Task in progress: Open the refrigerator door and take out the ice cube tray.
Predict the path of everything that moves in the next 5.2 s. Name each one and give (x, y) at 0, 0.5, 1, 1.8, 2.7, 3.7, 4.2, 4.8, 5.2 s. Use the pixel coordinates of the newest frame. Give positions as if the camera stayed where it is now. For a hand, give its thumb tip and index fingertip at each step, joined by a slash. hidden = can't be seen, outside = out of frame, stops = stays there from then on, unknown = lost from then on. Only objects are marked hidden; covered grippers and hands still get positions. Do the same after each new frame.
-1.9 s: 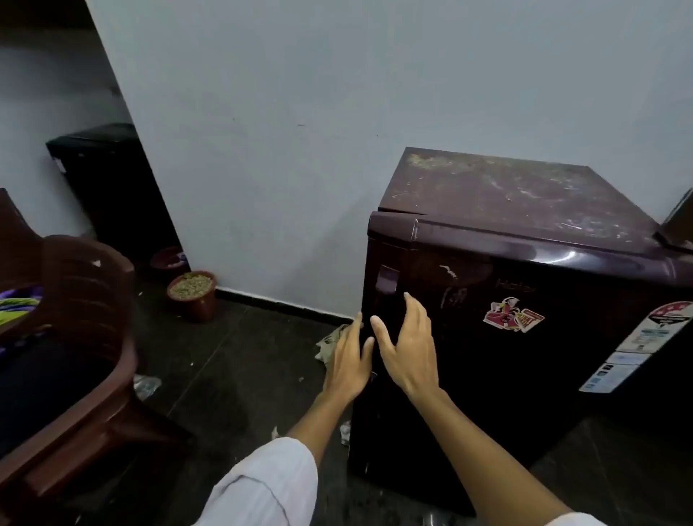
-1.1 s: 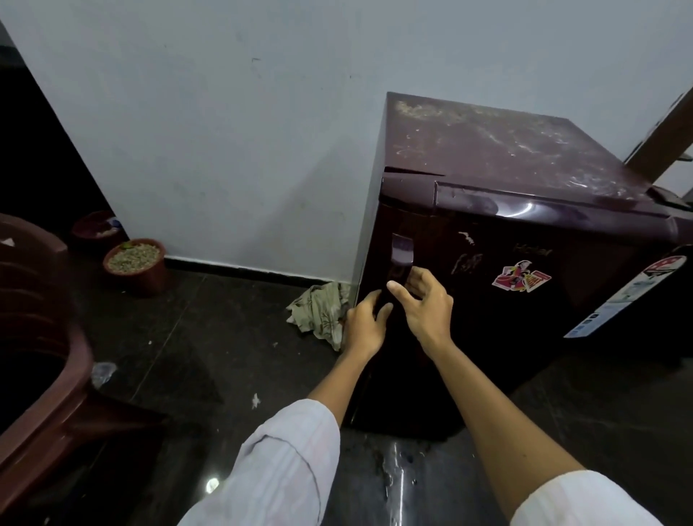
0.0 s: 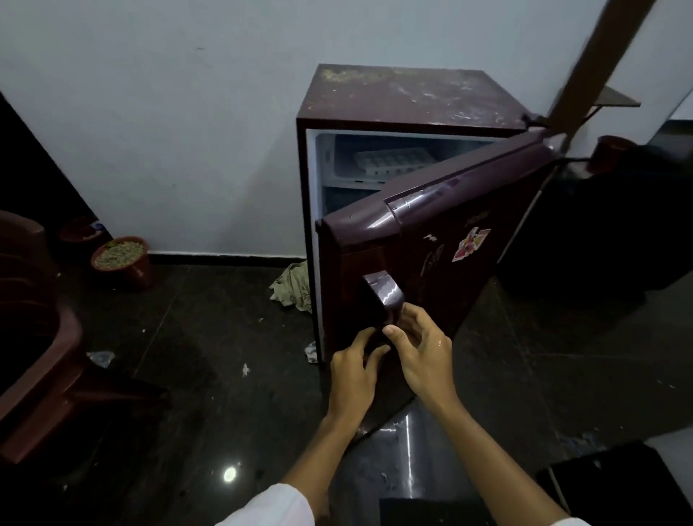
maroon refrigerator door: (433, 277) (471, 317) (540, 334) (576, 352) (517, 187) stops
left hand: (384, 346)/(377, 326) (508, 432)/(504, 403) outside/(616, 492) (664, 505)/(677, 451) (562, 442)/(559, 403) (371, 230)/(365, 207) (374, 178)/(364, 167) (362, 163)/(357, 165) (364, 168)/(363, 167)
right hand: (387, 327)/(393, 305) (529, 408)/(531, 379) (660, 501)/(672, 488) outside (581, 441)/(598, 427) (401, 237)/(421, 216) (412, 185)/(423, 168) (417, 162)/(426, 156) (422, 156)/(427, 159)

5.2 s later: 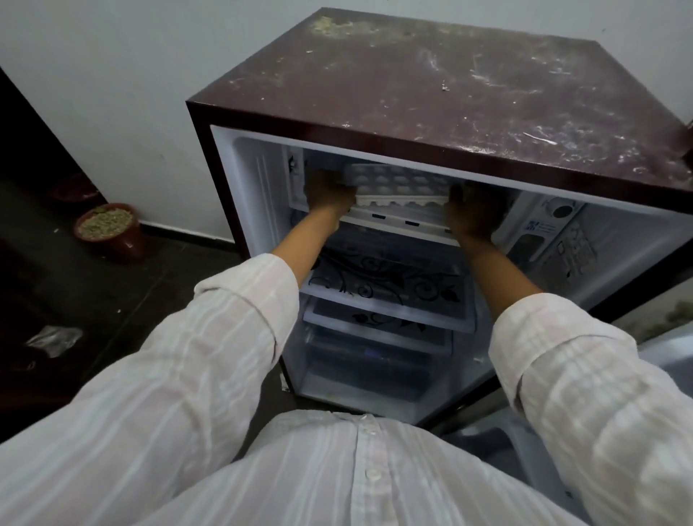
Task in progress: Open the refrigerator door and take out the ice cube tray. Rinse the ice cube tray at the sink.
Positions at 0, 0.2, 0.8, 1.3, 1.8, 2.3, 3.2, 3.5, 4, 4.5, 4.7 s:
white ice cube tray: (398, 183) (395, 195) (362, 271) (369, 433) outside hidden hidden hidden hidden hidden hidden
left hand: (352, 191)/(350, 188) (342, 203)/(333, 194) (284, 275)/(291, 253) (301, 360)/(312, 361) outside outside unknown
right hand: (454, 183)/(464, 187) (454, 196)/(464, 192) (408, 305)/(438, 283) outside/(446, 523) outside unknown

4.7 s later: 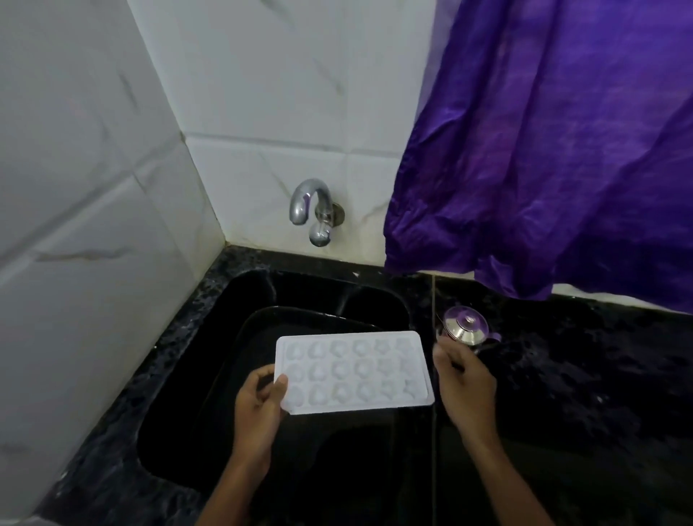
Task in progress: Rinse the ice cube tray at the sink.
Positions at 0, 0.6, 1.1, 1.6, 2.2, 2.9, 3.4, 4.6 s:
white ice cube tray: (353, 372) (269, 308) (260, 302) (261, 302) (261, 301) (260, 298) (259, 300) (256, 303)
left hand: (284, 377)/(285, 370) (200, 318)/(205, 313) (191, 313)/(195, 308) (195, 312)/(198, 305) (194, 312)/(196, 305) (197, 310)/(199, 303) (190, 313)/(192, 305) (187, 315)/(192, 305)
right hand: (436, 352)/(433, 341) (316, 226)/(320, 234) (315, 226)/(329, 232) (313, 227)/(329, 232) (316, 228)/(325, 234) (318, 269)/(308, 269) (313, 271)/(305, 271) (311, 272)/(303, 271)

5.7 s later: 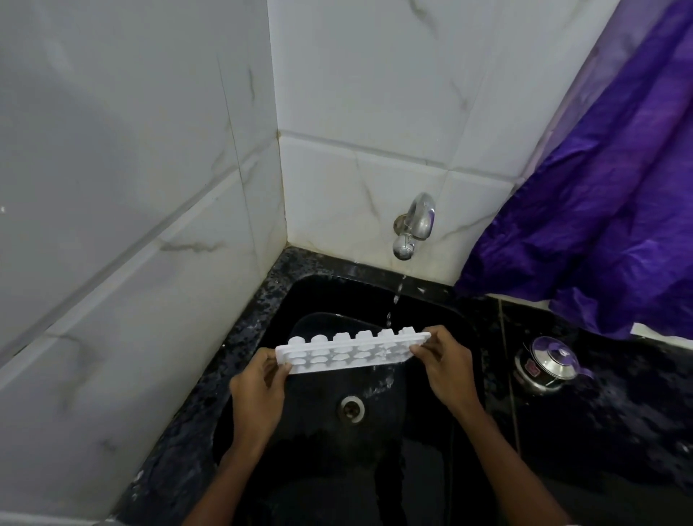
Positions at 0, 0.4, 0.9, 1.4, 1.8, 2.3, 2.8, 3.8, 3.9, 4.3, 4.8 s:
white ice cube tray: (353, 350) (360, 344) (351, 331) (346, 312) (344, 312) (343, 310) (347, 301) (343, 297) (345, 301) (350, 314) (357, 331)
left hand: (287, 366)/(287, 363) (290, 361)/(291, 355) (295, 341)/(297, 346) (291, 321)/(297, 325) (288, 319)/(293, 323) (287, 318)/(293, 321) (292, 311)/(297, 315) (287, 307)/(293, 309) (288, 308)/(294, 310) (293, 321)/(299, 323) (298, 338)/(305, 341)
right hand: (413, 346)/(418, 341) (421, 342)/(425, 335) (412, 303)/(421, 294) (415, 295)/(398, 299) (405, 295)/(391, 293) (403, 294)/(390, 291) (421, 292)/(409, 298) (412, 291)/(398, 293) (413, 295)/(400, 297) (423, 310)/(406, 312) (432, 330)/(413, 330)

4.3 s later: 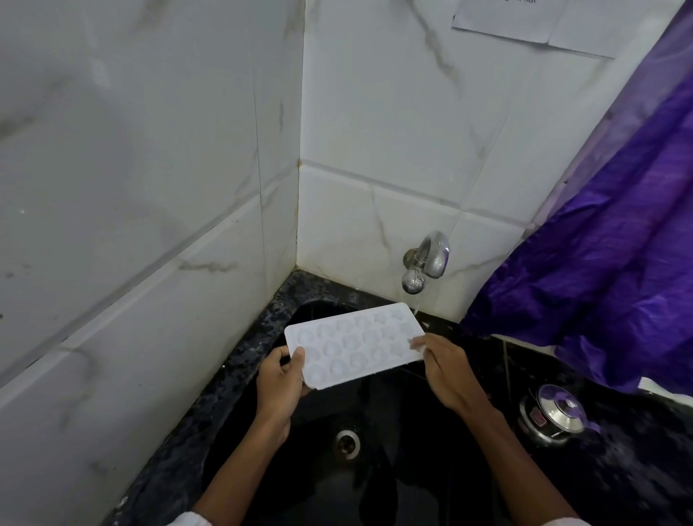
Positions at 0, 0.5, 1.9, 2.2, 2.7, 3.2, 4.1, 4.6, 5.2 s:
white ice cube tray: (356, 345) (362, 364) (369, 363) (370, 366) (370, 373) (375, 346) (375, 346) (372, 348) (372, 327)
left hand: (299, 348)/(304, 350) (303, 366)/(309, 369) (299, 366)/(304, 363) (298, 369)/(304, 363) (307, 365)/(310, 353) (319, 340)/(326, 335) (319, 339)/(328, 334) (316, 341)/(325, 337) (314, 327)/(322, 319)
right hand: (430, 347)/(413, 347) (438, 369)/(419, 367) (430, 379)/(440, 380) (428, 383)/(438, 383) (430, 386)/(433, 380) (427, 343)/(428, 326) (417, 331)/(406, 325) (412, 333)/(401, 328) (421, 323)/(413, 317)

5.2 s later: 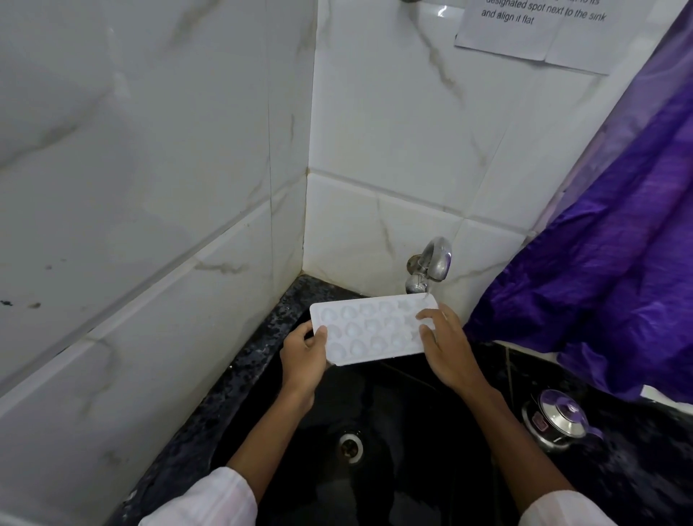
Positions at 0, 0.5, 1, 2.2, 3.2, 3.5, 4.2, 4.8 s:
white ice cube tray: (376, 329) (378, 326) (377, 327) (375, 319) (375, 314) (376, 312) (375, 327) (368, 364)
left hand: (320, 327)/(328, 321) (323, 322)/(329, 314) (321, 323)/(327, 316) (316, 321)/(323, 317) (314, 311)/(320, 307) (316, 310)/(323, 306) (314, 324)/(321, 321) (303, 361)/(313, 360)
right hand: (424, 326)/(416, 320) (419, 324)/(409, 319) (418, 325)/(408, 322) (411, 337)/(419, 318) (402, 343)/(409, 323) (406, 338)/(411, 320) (413, 342)/(425, 324) (436, 367)/(440, 351)

